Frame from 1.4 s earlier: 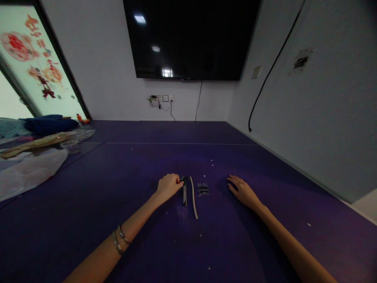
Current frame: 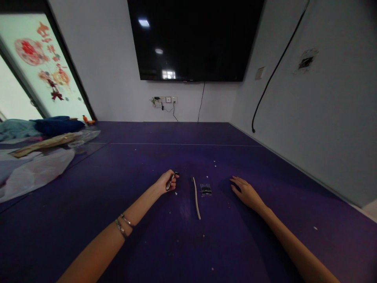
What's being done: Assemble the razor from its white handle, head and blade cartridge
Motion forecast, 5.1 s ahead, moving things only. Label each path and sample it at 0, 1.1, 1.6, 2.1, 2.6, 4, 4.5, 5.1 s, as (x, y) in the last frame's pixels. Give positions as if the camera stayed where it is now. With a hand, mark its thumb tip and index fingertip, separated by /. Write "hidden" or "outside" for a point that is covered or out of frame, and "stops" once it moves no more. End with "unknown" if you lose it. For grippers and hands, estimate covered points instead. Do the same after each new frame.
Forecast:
black and silver razor handle: (171, 180) (172, 182) (172, 180) (179, 171) (185, 171) (186, 173) (188, 178) (188, 179)
white toothbrush with dark bristles: (196, 198) (196, 198) (196, 198) (196, 198) (196, 198) (217, 172) (214, 175) (214, 175)
left hand: (175, 173)/(178, 177) (177, 172)/(177, 178) (176, 168)/(178, 175) (181, 164)/(185, 166) (190, 170)/(190, 168) (193, 176)/(190, 176) (197, 181)/(195, 181) (199, 182)/(197, 183)
right hand: (232, 186)/(229, 180) (232, 186)/(229, 180) (232, 186)/(229, 180) (232, 186)/(229, 180) (229, 184)/(226, 181) (221, 175)/(215, 173) (219, 176)/(214, 172) (218, 177)/(213, 173)

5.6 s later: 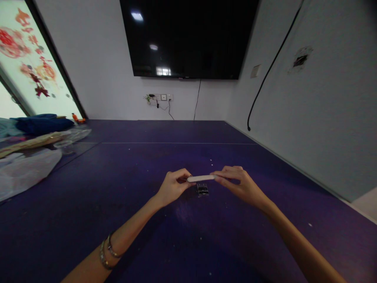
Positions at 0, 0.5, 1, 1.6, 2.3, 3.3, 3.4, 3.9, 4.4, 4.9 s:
black and silver razor handle: (184, 180) (189, 181) (188, 180) (189, 181) (185, 182) (191, 183) (192, 183) (192, 180) (189, 177) (187, 172)
white toothbrush with dark bristles: (212, 178) (216, 174) (216, 175) (217, 174) (213, 178) (220, 181) (220, 178) (223, 171) (221, 161) (211, 174)
left hand: (195, 183)/(193, 183) (196, 184)/(193, 184) (196, 184)/(194, 183) (197, 185)/(193, 185) (198, 186)/(194, 187) (199, 187)/(197, 186) (199, 187)/(196, 186) (198, 183)/(195, 184) (193, 178)/(196, 180) (191, 175)/(191, 174)
right hand: (216, 177)/(210, 174) (220, 176)/(212, 173) (220, 178)/(213, 175) (219, 178)/(212, 174) (218, 180)/(212, 176) (223, 181)/(216, 178) (224, 181)/(216, 177) (225, 174)/(219, 172) (223, 170)/(217, 165) (215, 182)/(210, 168)

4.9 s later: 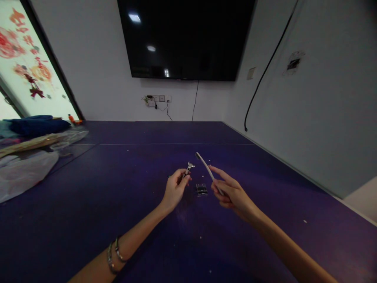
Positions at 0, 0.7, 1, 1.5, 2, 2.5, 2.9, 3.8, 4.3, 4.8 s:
black and silver razor handle: (186, 172) (186, 173) (185, 173) (184, 172) (188, 178) (189, 180) stops
white toothbrush with dark bristles: (210, 174) (209, 185) (210, 185) (208, 190) (207, 190) (206, 193) (206, 194) (208, 195) (206, 201) (207, 202)
left hand: (190, 175)/(190, 173) (189, 176)/(189, 174) (189, 176)/(190, 174) (189, 176)/(190, 175) (193, 180)/(192, 180) (194, 181)/(193, 182) stops
right hand: (214, 181)/(208, 168) (214, 194)/(207, 180) (212, 197)/(207, 182) (212, 198)/(206, 184) (209, 200)/(206, 184) (208, 205)/(206, 189) (206, 208)/(206, 191) (207, 209)/(206, 192) (206, 213)/(206, 195) (207, 213)/(207, 195)

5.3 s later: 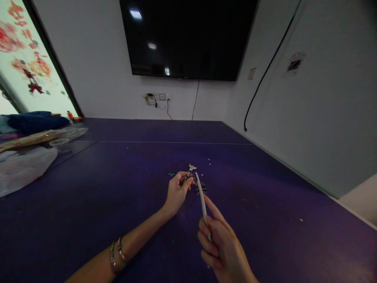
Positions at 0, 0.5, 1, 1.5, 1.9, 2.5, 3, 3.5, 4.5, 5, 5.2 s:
black and silver razor handle: (188, 175) (189, 173) (191, 180) (192, 181) (195, 192) (195, 192) (192, 180) (194, 183) (192, 184) (187, 174) (188, 174)
white toothbrush with dark bristles: (203, 204) (222, 167) (216, 177) (217, 178) (216, 179) (218, 180) (225, 174) (228, 173) (218, 181) (216, 167) (205, 181)
left hand: (193, 178)/(193, 177) (191, 175)/(196, 175) (195, 180)/(199, 184) (196, 182)/(200, 188) (197, 186)/(200, 196) (199, 187)/(202, 197) (196, 181)/(198, 185) (195, 185)/(198, 188) (195, 185)/(196, 188) (190, 176)/(191, 181) (192, 177)/(192, 182)
right hand: (206, 213)/(202, 196) (224, 165)/(222, 182) (217, 170)/(225, 184) (218, 171)/(225, 184) (216, 172)/(222, 184) (218, 172)/(225, 185) (225, 167)/(234, 180) (228, 166)/(237, 180) (221, 171)/(231, 185) (218, 169)/(214, 178) (205, 182)/(202, 188)

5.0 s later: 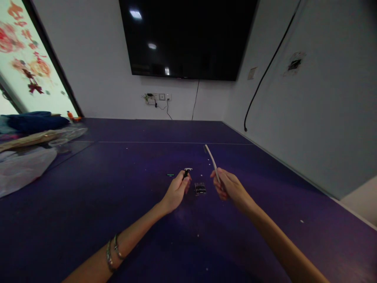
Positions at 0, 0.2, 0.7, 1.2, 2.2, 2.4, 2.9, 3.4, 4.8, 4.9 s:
black and silver razor handle: (186, 175) (187, 175) (186, 174) (188, 176) (188, 177) (189, 177) (187, 176) (187, 178) (187, 186) (188, 186)
white toothbrush with dark bristles: (215, 167) (204, 182) (196, 197) (198, 189) (199, 194) (197, 200) (197, 197) (205, 184) (205, 177) (203, 176)
left hand: (189, 176)/(191, 181) (191, 178)/(191, 183) (191, 178)/(190, 182) (192, 180)/(192, 184) (194, 180)/(193, 185) (194, 180)/(193, 185) (194, 179)/(193, 184) (194, 177)/(192, 182) (194, 187)/(192, 192) (195, 187)/(192, 192)
right hand: (217, 169)/(213, 178) (204, 183)/(201, 189) (199, 204)/(193, 212) (199, 202)/(192, 209) (199, 206)/(192, 214) (199, 206)/(192, 214) (199, 206)/(192, 214) (204, 189)/(197, 194) (206, 175)/(215, 185) (204, 175)/(214, 185)

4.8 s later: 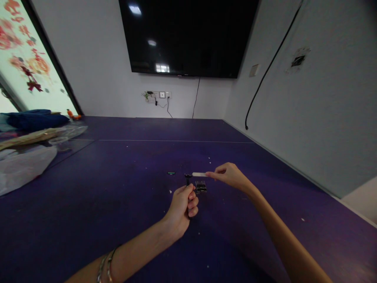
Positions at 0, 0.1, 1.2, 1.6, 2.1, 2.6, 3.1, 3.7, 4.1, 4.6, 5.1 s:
black and silver razor handle: (188, 184) (188, 184) (189, 186) (188, 183) (189, 172) (187, 175) (188, 173) (175, 163) stops
white toothbrush with dark bristles: (206, 175) (204, 174) (200, 175) (200, 174) (217, 166) (209, 174) (216, 170) (224, 154) (205, 189) (197, 206) (196, 207)
left hand: (195, 185)/(193, 190) (196, 185)/(193, 190) (196, 187)/(194, 192) (196, 183)/(193, 190) (194, 174)/(198, 174) (192, 177)/(197, 177) (191, 174)/(195, 175) (179, 163)/(182, 162) (179, 163)/(182, 162) (181, 164)/(184, 164) (182, 165)/(184, 165)
right hand: (206, 173)/(216, 183) (205, 173)/(215, 183) (202, 173)/(210, 182) (203, 171)/(211, 181) (218, 164)/(224, 174) (211, 172)/(219, 180) (217, 170)/(223, 177) (224, 158)/(221, 164) (203, 181)/(207, 191) (196, 197)/(198, 202) (196, 190)/(201, 198)

